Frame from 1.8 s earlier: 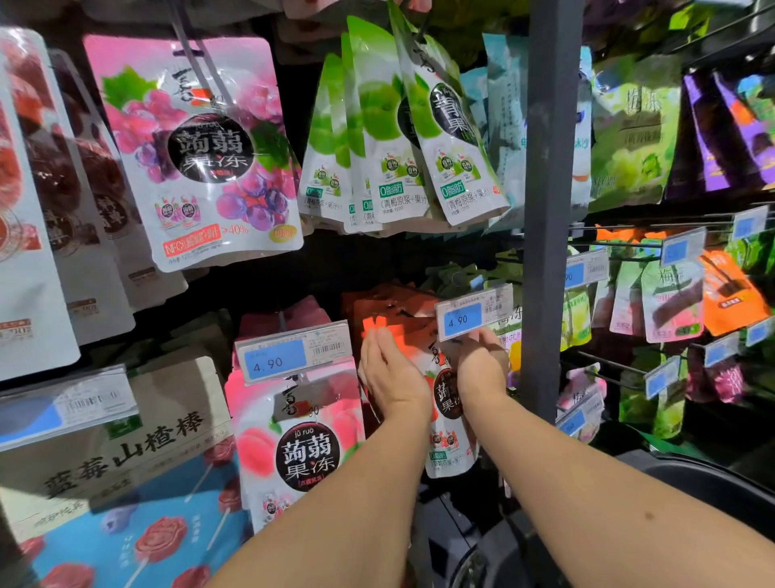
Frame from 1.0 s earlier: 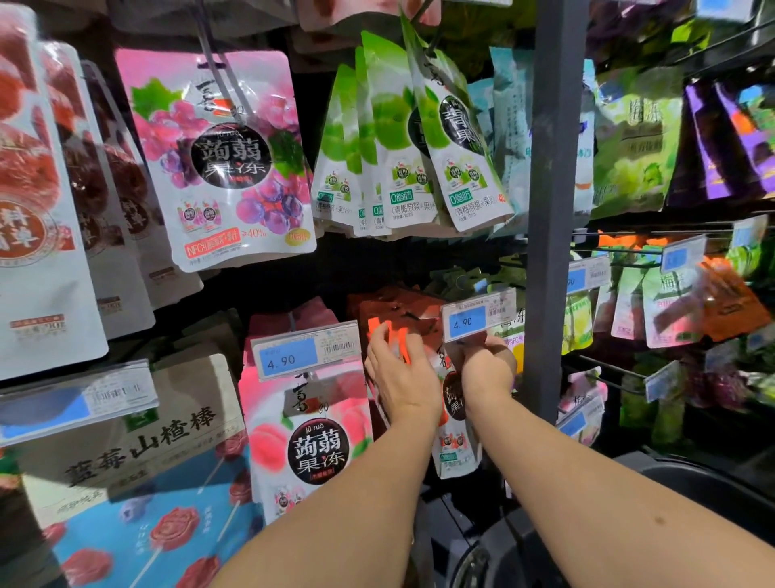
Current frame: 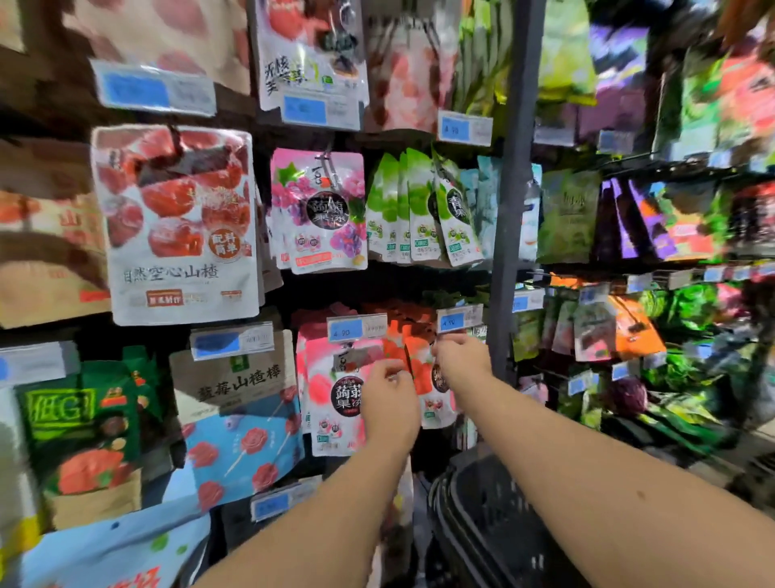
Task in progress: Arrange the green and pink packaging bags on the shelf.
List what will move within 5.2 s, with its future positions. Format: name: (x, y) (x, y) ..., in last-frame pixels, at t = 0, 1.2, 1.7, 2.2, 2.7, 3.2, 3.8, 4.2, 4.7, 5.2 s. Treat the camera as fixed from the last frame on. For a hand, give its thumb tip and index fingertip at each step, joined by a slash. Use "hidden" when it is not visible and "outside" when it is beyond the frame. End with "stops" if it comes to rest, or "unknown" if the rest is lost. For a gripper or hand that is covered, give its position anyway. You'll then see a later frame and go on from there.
green plum jelly pouches: (426, 210) (432, 216) (437, 214) (438, 215) (434, 223) (434, 223) (431, 227) (432, 225) (429, 215) (432, 211)
left hand: (398, 377)/(407, 366) (407, 178)/(396, 175) (407, 170)/(410, 168) (404, 162)/(414, 169) (395, 161)/(382, 186) (391, 164)/(390, 188) (386, 165)/(373, 197) (384, 170)/(379, 202) (396, 161)/(382, 172) (435, 198)/(399, 188)
right hand: (435, 349)/(436, 339) (450, 189)/(461, 185) (463, 194)/(482, 166) (452, 166)/(461, 175) (444, 168)/(446, 187) (450, 174)/(458, 175) (453, 174)/(461, 185) (454, 172)/(459, 179) (451, 167)/(466, 174) (452, 212)/(468, 200)

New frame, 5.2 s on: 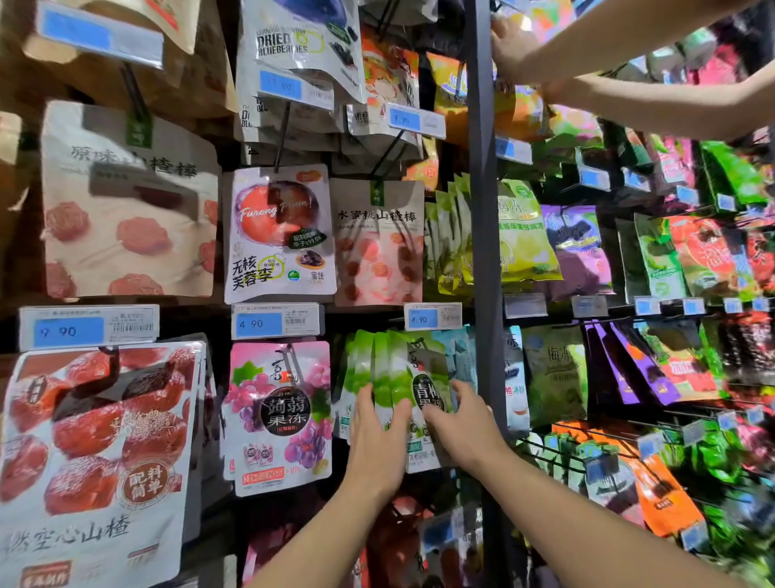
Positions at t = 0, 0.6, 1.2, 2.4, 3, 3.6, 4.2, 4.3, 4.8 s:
left hand: (405, 396)/(367, 375) (392, 412)/(374, 387) (366, 407)/(352, 379) (238, 347)/(227, 364) (243, 354)/(239, 363) (253, 351)/(234, 338) (233, 362)/(240, 351) (238, 370)/(238, 361) (248, 363)/(238, 360)
right hand: (425, 406)/(444, 383) (416, 410)/(461, 374) (419, 384)/(439, 360) (285, 377)/(293, 367) (285, 373)/(297, 357) (306, 372)/(300, 349) (329, 361)/(321, 364) (327, 359)/(324, 356) (330, 360)/(325, 364)

